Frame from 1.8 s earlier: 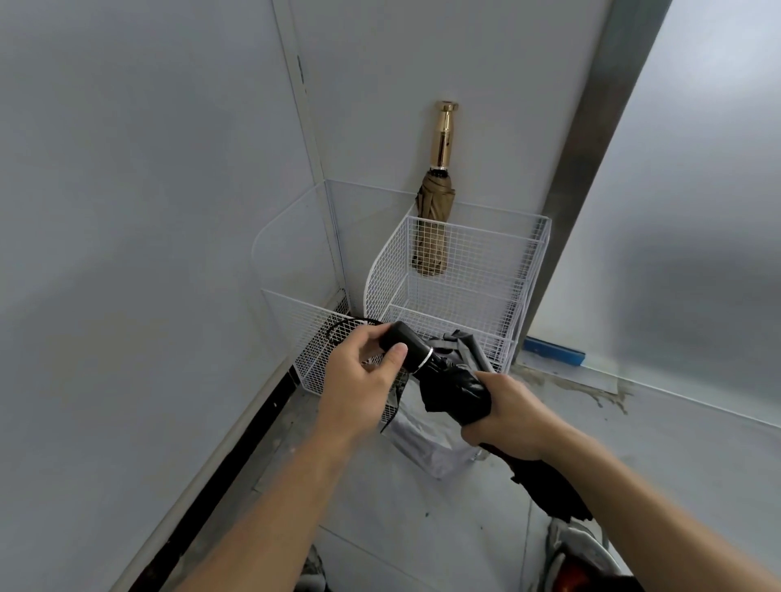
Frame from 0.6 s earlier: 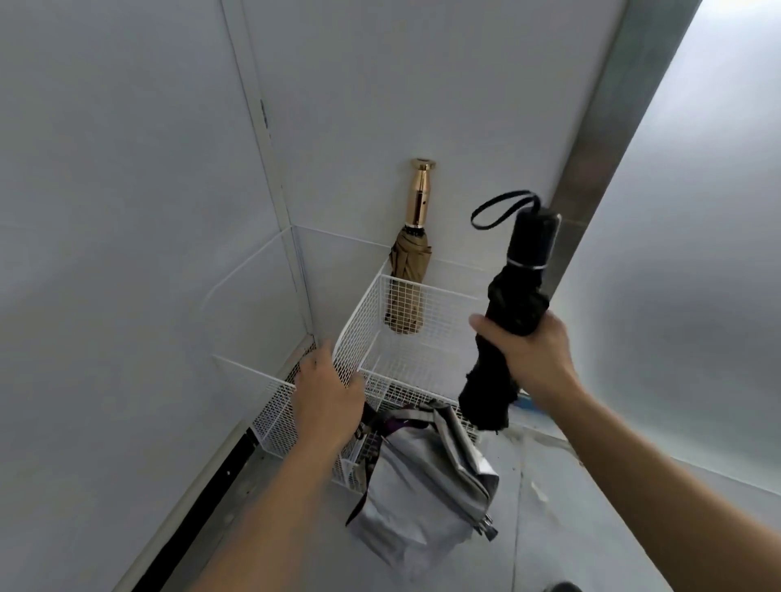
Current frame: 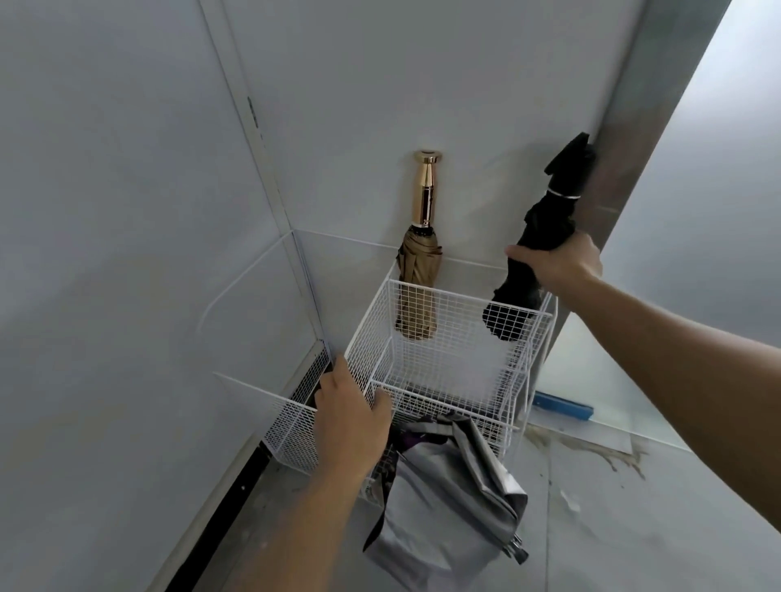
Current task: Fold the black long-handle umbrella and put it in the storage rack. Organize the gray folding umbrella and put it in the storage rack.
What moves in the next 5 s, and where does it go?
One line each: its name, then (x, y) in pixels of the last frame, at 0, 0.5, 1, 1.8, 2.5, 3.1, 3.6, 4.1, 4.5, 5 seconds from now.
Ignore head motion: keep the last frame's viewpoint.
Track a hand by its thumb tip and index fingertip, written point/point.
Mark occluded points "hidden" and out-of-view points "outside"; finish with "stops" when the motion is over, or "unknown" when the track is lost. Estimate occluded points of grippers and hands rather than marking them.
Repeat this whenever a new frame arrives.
black folding umbrella: (543, 236) (523, 277) stops
gray folding umbrella: (449, 498) (449, 498) (449, 498) (446, 493) (445, 495) (446, 375) (475, 388) (393, 435) (405, 498) (364, 543)
left hand: (381, 384)/(338, 350) (379, 384)/(341, 352) (378, 383)/(347, 351) (357, 411)/(346, 371) (355, 413)/(339, 371) (308, 422)/(322, 412) (476, 566)/(439, 486) (310, 464)/(314, 457) (360, 481)/(374, 496) (412, 535)/(364, 539)
right hand: (508, 246)/(543, 244) (505, 267)/(536, 281) (508, 270)/(541, 285) (441, 443)/(448, 432) (447, 488)/(459, 459) (469, 409)/(461, 412) (472, 444)/(464, 450) (500, 478)/(518, 477) (443, 590)/(446, 559) outside/(398, 487)

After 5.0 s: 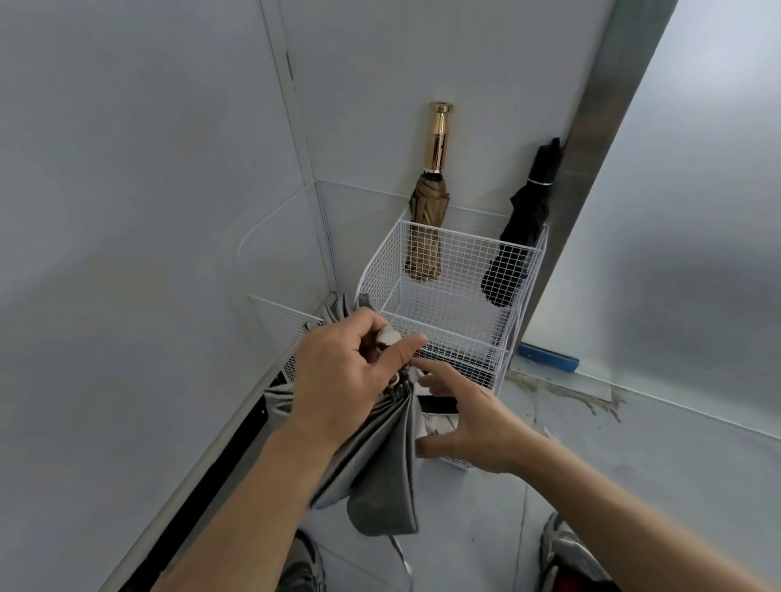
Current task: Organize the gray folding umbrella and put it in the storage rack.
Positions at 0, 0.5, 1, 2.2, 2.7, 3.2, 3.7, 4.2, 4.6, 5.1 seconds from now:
gray folding umbrella: (372, 446) (383, 440) (388, 418) (381, 458) (365, 445) (354, 433) (383, 444) (353, 428) (361, 439) (378, 455)
left hand: (423, 333)/(387, 349) (352, 264)/(341, 307) (385, 327)/(378, 338) (347, 303)/(359, 334) (333, 303)/(350, 324) (306, 302)/(328, 324) (357, 301)/(384, 331) (301, 299)/(325, 323) (313, 297)/(336, 323) (372, 305)/(385, 343)
right hand: (406, 449)/(408, 356) (409, 456)/(409, 432) (446, 404)/(448, 391) (425, 397)/(414, 396) (407, 399)/(396, 392) (393, 410)/(397, 398) (389, 394)/(412, 359) (422, 373)/(427, 376) (400, 386)/(431, 399) (385, 398)/(409, 384)

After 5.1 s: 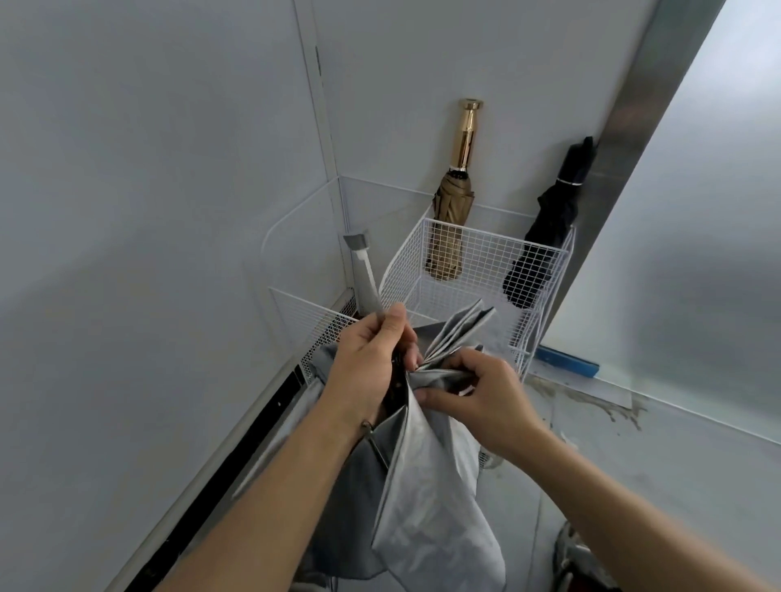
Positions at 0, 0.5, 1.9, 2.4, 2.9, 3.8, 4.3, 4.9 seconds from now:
gray folding umbrella: (409, 452) (364, 424) (431, 479) (429, 474) (396, 460) (408, 459) (390, 450) (390, 454)
left hand: (402, 302)/(414, 340) (297, 299)/(327, 333) (452, 377)/(448, 370) (438, 366)/(440, 362) (360, 298)/(369, 366) (357, 299)/(390, 356) (323, 302)/(353, 348) (330, 308)/(366, 361)
right hand: (411, 395)/(434, 382) (396, 439)/(422, 473) unknown

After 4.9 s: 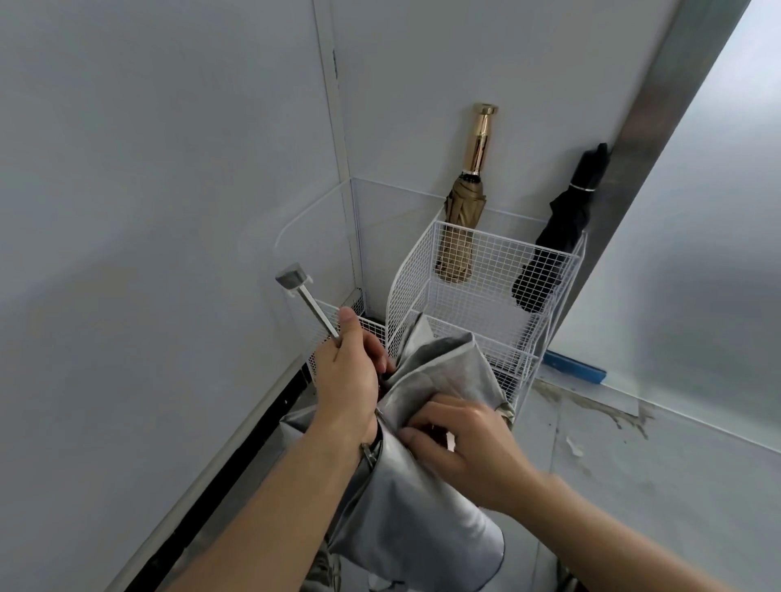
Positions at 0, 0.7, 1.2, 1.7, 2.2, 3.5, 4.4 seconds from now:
gray folding umbrella: (403, 452) (401, 430) (406, 448) (374, 436) (382, 429) (394, 409) (363, 394)
left hand: (346, 306)/(380, 360) (307, 291)/(346, 343) (404, 334)/(400, 292) (364, 312)/(369, 311) (378, 321)/(385, 319) (325, 310)/(318, 322) (268, 301)/(268, 314)
right hand: (401, 432)/(405, 434) (427, 466)/(424, 392) (452, 476)/(422, 449) (441, 374)/(443, 355) (470, 356)/(476, 349) (406, 445)/(428, 416) (462, 371)/(460, 366)

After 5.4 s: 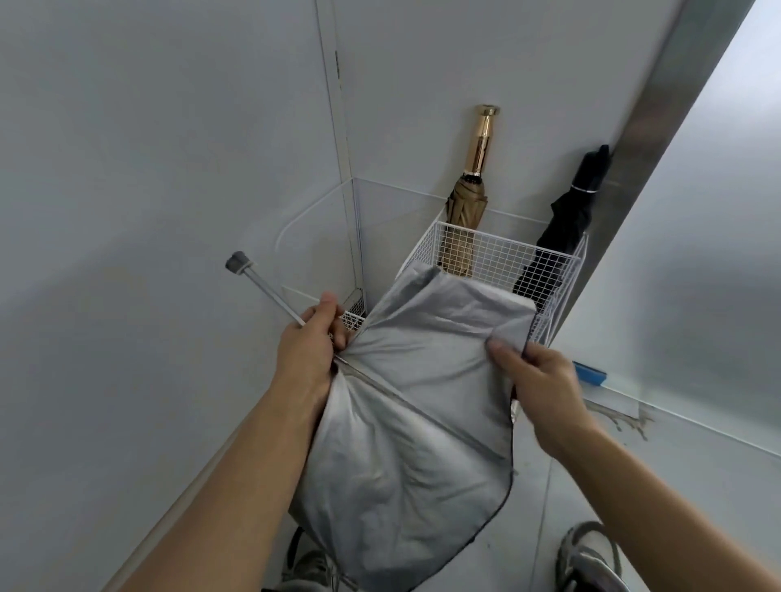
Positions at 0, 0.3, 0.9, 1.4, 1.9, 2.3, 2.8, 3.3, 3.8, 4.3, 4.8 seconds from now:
gray folding umbrella: (409, 415) (397, 422) (393, 412) (398, 393) (367, 394) (399, 395) (382, 422) (385, 409) (376, 413) (386, 419) (391, 420)
left hand: (333, 293)/(346, 315) (313, 301)/(324, 321) (350, 287)/(353, 306) (319, 305)/(313, 316) (296, 303)/(292, 313) (319, 304)/(316, 317) (327, 299)/(321, 312) (315, 304)/(311, 318) (319, 294)/(312, 310) (324, 300)/(318, 315) (342, 287)/(336, 317)
right hand: (487, 341)/(481, 354) (527, 337)/(533, 318) (428, 444)/(427, 386) (437, 384)/(490, 322) (457, 382)/(458, 369) (465, 368)/(462, 365) (463, 378)/(461, 368) (472, 364)/(462, 351) (444, 398)/(443, 392) (456, 386)/(454, 387) (475, 367)/(473, 362)

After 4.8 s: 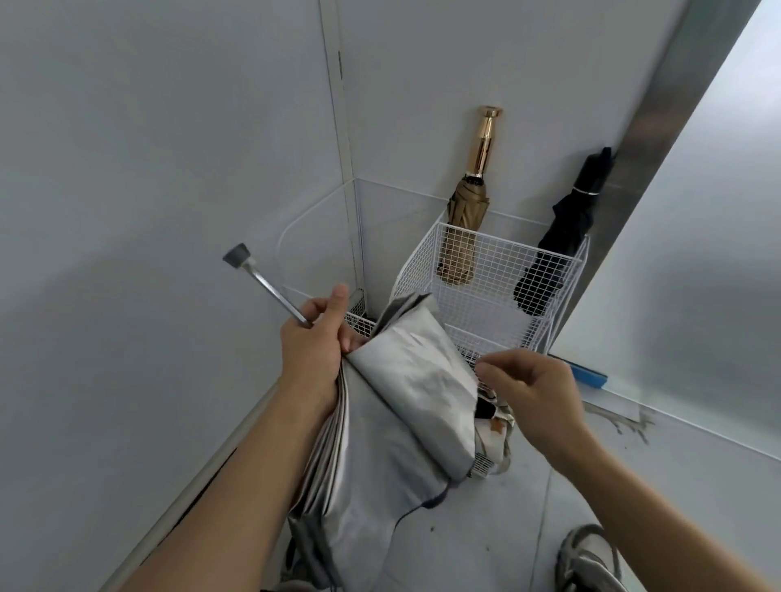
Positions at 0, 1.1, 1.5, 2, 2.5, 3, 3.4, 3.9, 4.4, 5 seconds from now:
gray folding umbrella: (390, 421) (384, 435) (398, 442) (364, 434) (384, 440) (356, 437) (386, 433) (407, 392) (414, 423) (372, 413)
left hand: (343, 287)/(337, 317) (348, 283)/(340, 326) (372, 313)/(363, 333) (324, 297)/(318, 319) (363, 289)/(368, 324) (323, 296)/(334, 322) (345, 275)/(357, 315) (347, 293)/(347, 333) (348, 283)/(359, 340) (274, 302)/(304, 340)
right hand: (476, 369)/(473, 363) (474, 368)/(478, 343) (498, 346)/(487, 339) (382, 487)/(380, 489) (469, 367)/(485, 324) (399, 443)/(402, 446) (415, 436)/(425, 386) (403, 451)/(429, 423) (458, 370)/(466, 358) (382, 498)/(399, 497)

